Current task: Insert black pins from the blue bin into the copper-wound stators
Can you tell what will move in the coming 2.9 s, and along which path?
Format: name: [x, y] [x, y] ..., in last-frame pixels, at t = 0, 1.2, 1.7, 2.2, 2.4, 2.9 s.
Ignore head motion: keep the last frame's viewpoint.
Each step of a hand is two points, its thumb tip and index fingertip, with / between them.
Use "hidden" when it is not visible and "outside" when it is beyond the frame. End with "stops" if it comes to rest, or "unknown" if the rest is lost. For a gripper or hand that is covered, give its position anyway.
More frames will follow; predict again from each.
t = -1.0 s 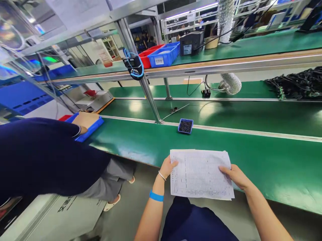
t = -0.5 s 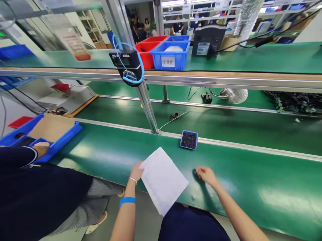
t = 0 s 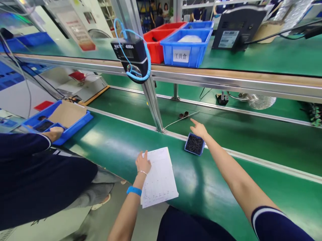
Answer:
white paper sheets: [158, 177] [151, 176] stops
small blue bin of black pins: [195, 144] [185, 152] [182, 153] stops
left hand: [148, 163]/[147, 153] [172, 197]/[167, 186] [165, 188]/[162, 184] unknown
right hand: [190, 127]/[192, 126] [190, 155]/[190, 157] [193, 126]/[195, 125] [188, 123]/[190, 122] [200, 143]/[200, 143] [197, 120]/[198, 120]

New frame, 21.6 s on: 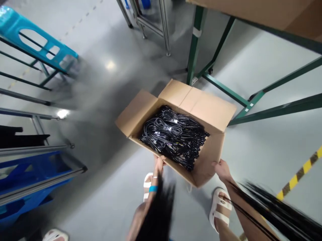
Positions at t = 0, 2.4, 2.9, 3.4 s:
left hand: [163, 152]/[162, 151] [109, 138]/[122, 133] unknown

